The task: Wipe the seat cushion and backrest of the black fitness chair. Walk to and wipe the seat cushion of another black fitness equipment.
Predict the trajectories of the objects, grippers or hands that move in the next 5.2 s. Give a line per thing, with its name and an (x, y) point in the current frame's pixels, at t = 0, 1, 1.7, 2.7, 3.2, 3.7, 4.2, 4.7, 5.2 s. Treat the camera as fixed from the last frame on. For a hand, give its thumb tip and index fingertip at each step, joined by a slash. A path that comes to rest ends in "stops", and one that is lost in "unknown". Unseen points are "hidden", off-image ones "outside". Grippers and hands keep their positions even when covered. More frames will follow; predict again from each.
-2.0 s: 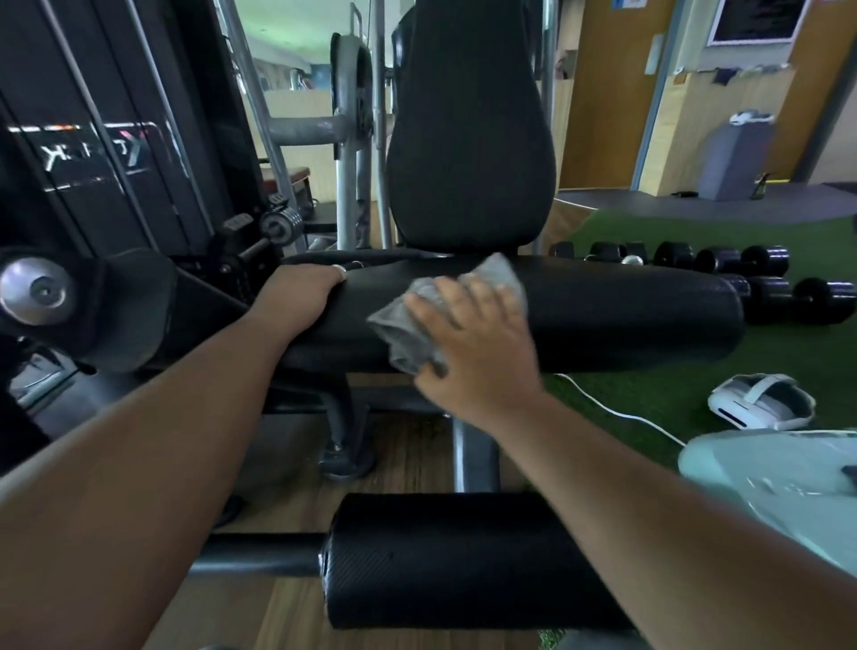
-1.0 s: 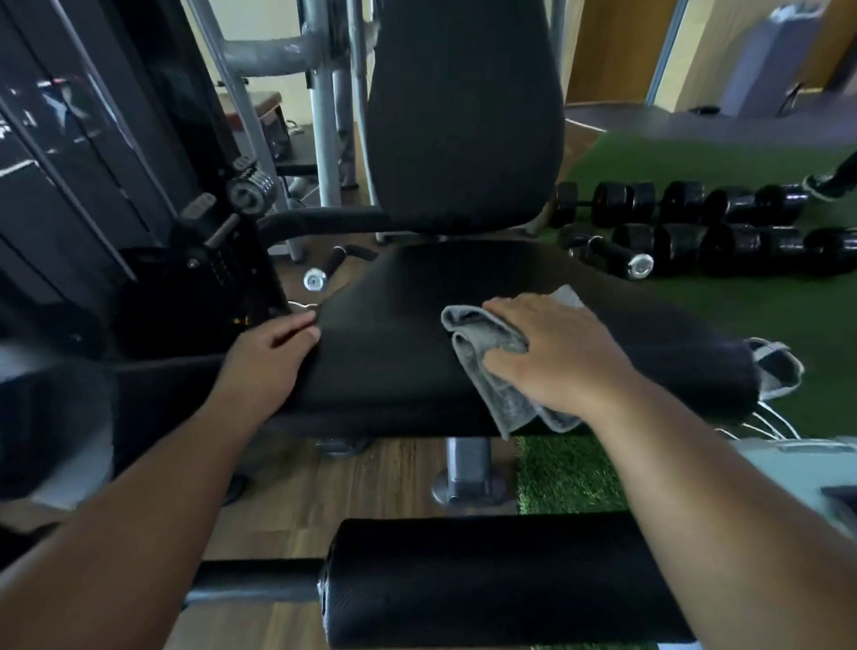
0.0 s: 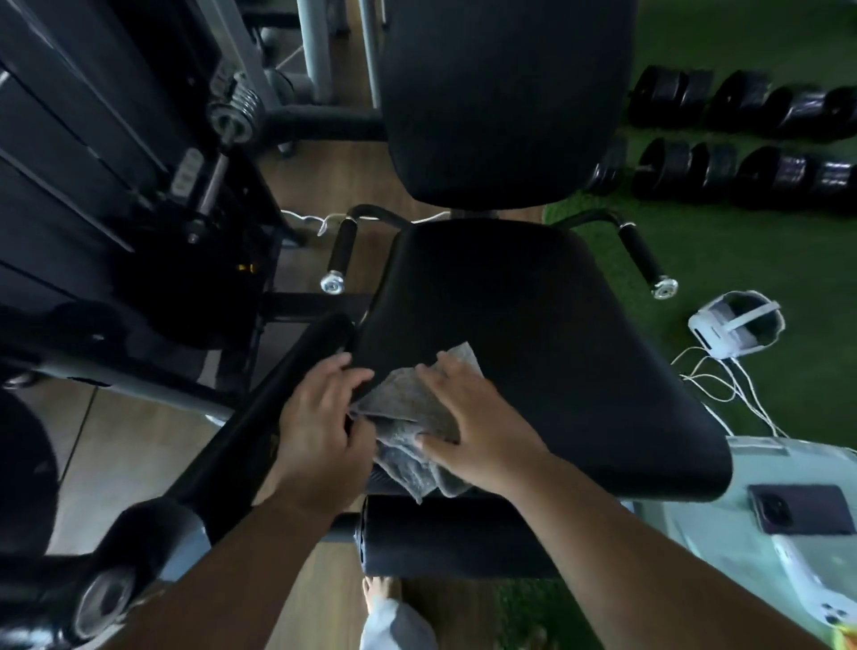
gray cleaning cloth: (415, 422) (382, 387) (426, 296) (471, 378) (475, 395) (508, 485) outside hidden hidden
left hand: (361, 411)/(367, 370) (443, 395)/(424, 356) (471, 284)/(466, 261) (530, 369)/(510, 331) (399, 403)/(367, 365) (341, 577)/(330, 526) outside unknown
right hand: (417, 435)/(420, 362) (512, 351)/(511, 311) (511, 350)/(510, 311) (538, 330)/(523, 316) (446, 401)/(441, 350) (489, 472)/(464, 439) outside unknown

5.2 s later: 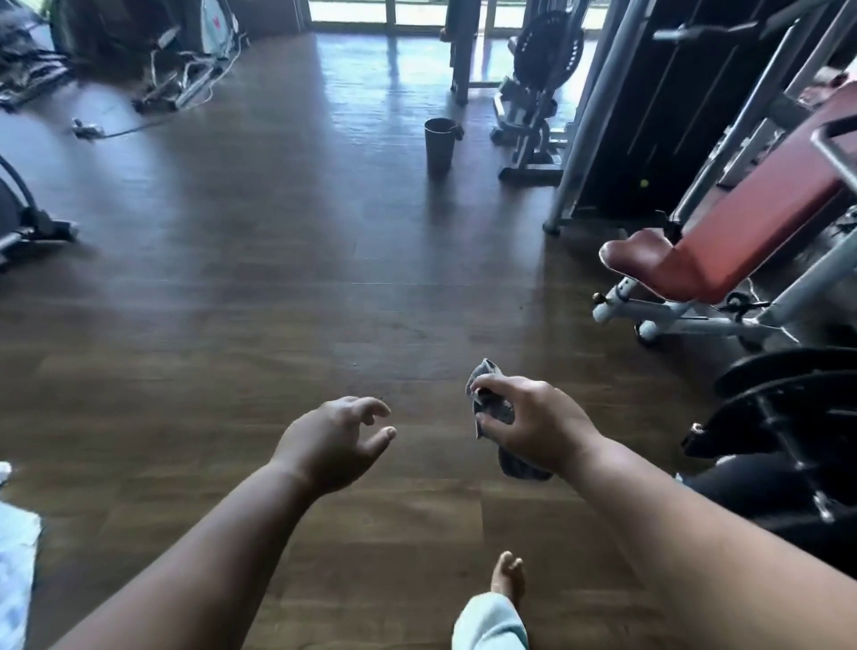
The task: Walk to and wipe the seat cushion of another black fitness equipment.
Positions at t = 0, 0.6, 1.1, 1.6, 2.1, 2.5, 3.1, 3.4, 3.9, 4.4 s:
gray cleaning cloth: (502, 418) (476, 188) (479, 112) (494, 57) (473, 24) (461, 16) (417, 5) outside outside outside
left hand: (394, 428)/(390, 416) (408, 190)/(404, 189) (429, 95)/(428, 95) (447, 58)/(446, 59) (436, 21)/(437, 23) (427, 12)/(427, 14) outside/(390, 1) outside outside outside
right hand: (479, 420)/(472, 390) (462, 188)/(456, 176) (469, 105)/(469, 96) (484, 55)/(483, 51) (466, 19)/(467, 16) (452, 12)/(452, 10) (411, 2)/(411, 1) outside outside outside

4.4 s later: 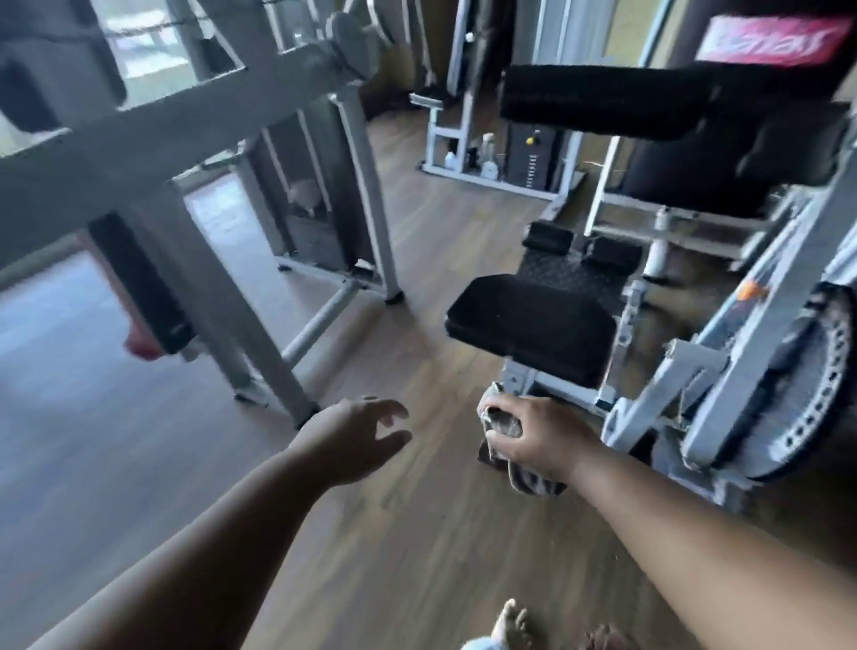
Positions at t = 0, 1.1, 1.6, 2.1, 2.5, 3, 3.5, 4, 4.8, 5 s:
gray cleaning cloth: (512, 438) (571, 329) (548, 328) (541, 326) (557, 312) (544, 315) (558, 306) (550, 298) (576, 307) (537, 284)
left hand: (411, 433)/(410, 415) (497, 299)/(497, 294) (498, 308)/(494, 297) stops
right hand: (488, 435)/(484, 412) (572, 320)/(576, 307) (535, 335)/(538, 326) (538, 336)/(538, 329) (542, 318)/(542, 311) (534, 318)/(535, 311) (543, 313)/(545, 307) (540, 299)/(542, 294) (570, 303)/(570, 298) (529, 282)/(531, 278)

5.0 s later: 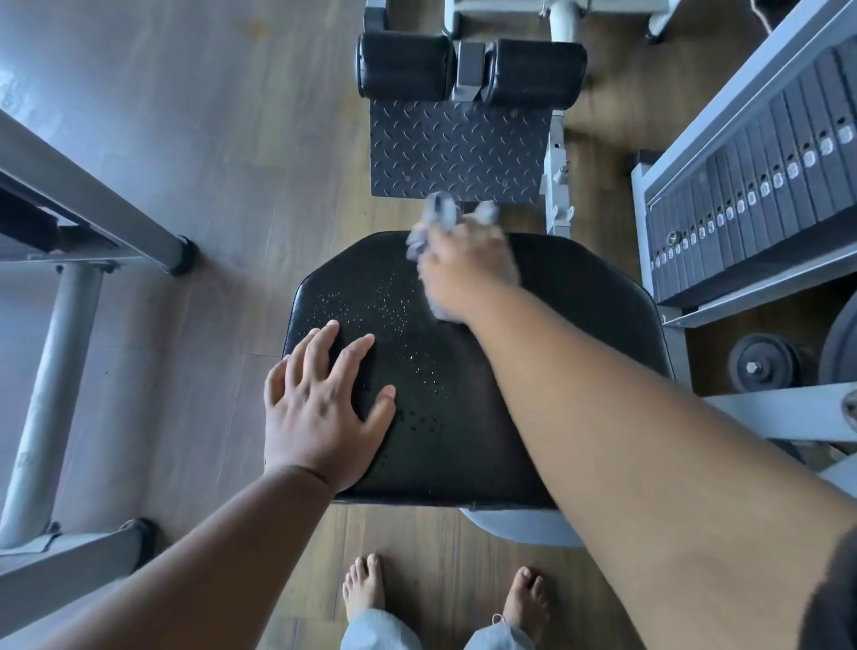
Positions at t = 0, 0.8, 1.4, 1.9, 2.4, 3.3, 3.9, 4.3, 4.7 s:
gray cleaning cloth: (450, 244) (555, 289) (457, 380) (441, 343) (427, 303) (463, 304) (440, 318) (324, 430) (510, 416)
left hand: (386, 389)/(364, 342) (385, 389)/(365, 342) (474, 416)/(447, 355) (442, 358)/(440, 312) (451, 319)/(459, 277) (457, 308)/(468, 277) (439, 336)/(430, 294) (378, 454)/(369, 406) (520, 453)/(518, 406)
right hand: (432, 250)/(429, 227) (545, 291)/(538, 267) (557, 322)/(549, 287) (568, 319)/(551, 291) stops

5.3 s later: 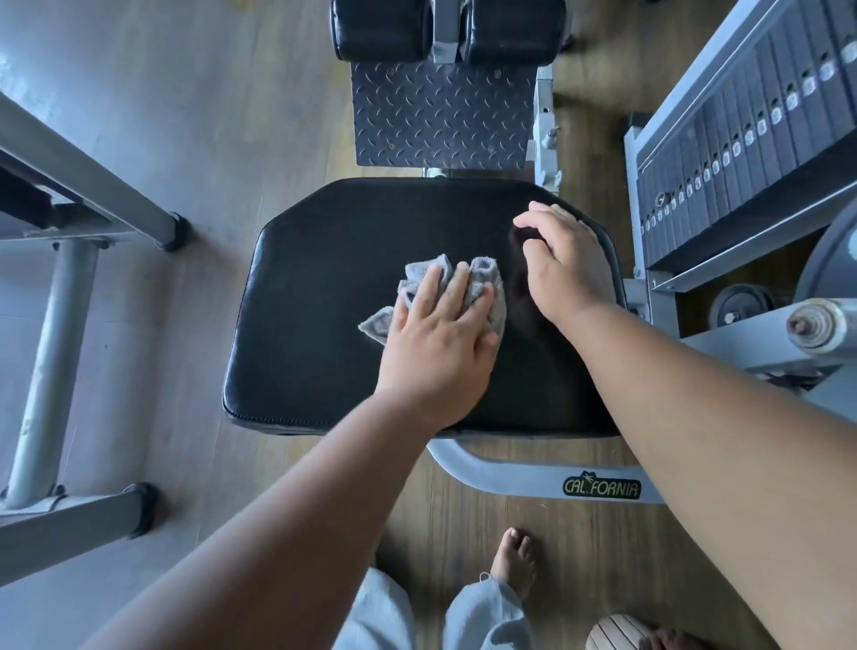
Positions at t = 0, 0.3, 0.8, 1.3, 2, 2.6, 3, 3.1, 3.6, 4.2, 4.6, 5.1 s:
gray cleaning cloth: (442, 303) (428, 315) (330, 226) (539, 223) (495, 229) (558, 234) (587, 385) (570, 327) (309, 257) (263, 318) (272, 251) (476, 384)
left hand: (478, 318)/(480, 275) (292, 290)/(267, 252) (296, 292)/(255, 248) (295, 293)/(258, 252) (294, 294)/(260, 254) (297, 294)/(266, 256) (299, 293)/(269, 255) (295, 292)/(265, 255) (275, 351)/(229, 301) (264, 408)/(248, 354) (249, 420)/(255, 396) (230, 375)/(226, 338)
right hand: (540, 239)/(519, 223) (400, 350)/(393, 300) (313, 237)/(295, 203) (535, 230)/(543, 193) (449, 246)/(455, 211) (556, 235)/(564, 196) (572, 394)/(573, 343) (540, 344)/(540, 298) (281, 287)/(269, 248) (251, 327)/(226, 307) (237, 283)/(240, 267) (460, 405)/(460, 363)

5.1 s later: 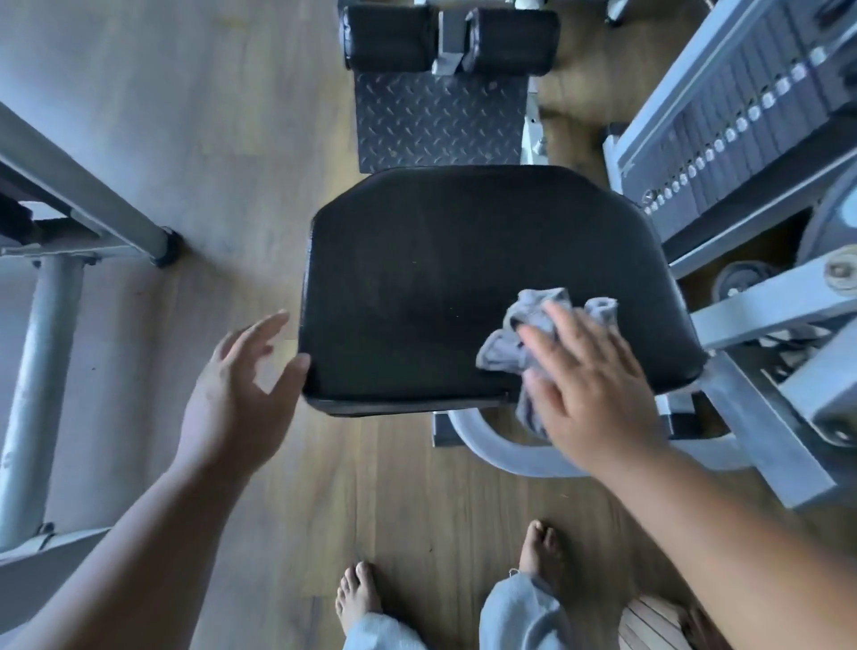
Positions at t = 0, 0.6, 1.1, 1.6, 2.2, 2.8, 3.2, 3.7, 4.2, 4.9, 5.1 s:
gray cleaning cloth: (546, 348) (545, 268) (449, 242) (523, 354) (461, 367) (536, 364) (433, 441) (440, 371) (431, 376) (337, 333) (329, 284)
left hand: (302, 355)/(292, 320) (345, 308)/(332, 282) (353, 314)/(331, 287) (350, 341)/(341, 298) (347, 329)/(364, 329) (350, 321)/(346, 331) (345, 332)/(352, 333) (486, 398)/(462, 358) (502, 395)/(478, 361) (372, 309)/(362, 282) (368, 271)/(351, 238)
right hand: (535, 369)/(524, 332) (533, 285)/(529, 251) (467, 247)/(462, 218) (515, 391)/(508, 352) (445, 391)/(450, 366) (517, 376)/(521, 359) (464, 434)/(457, 374) (554, 350)/(526, 323) (551, 345)/(531, 325) (544, 343)/(528, 326) (541, 337)/(525, 322)

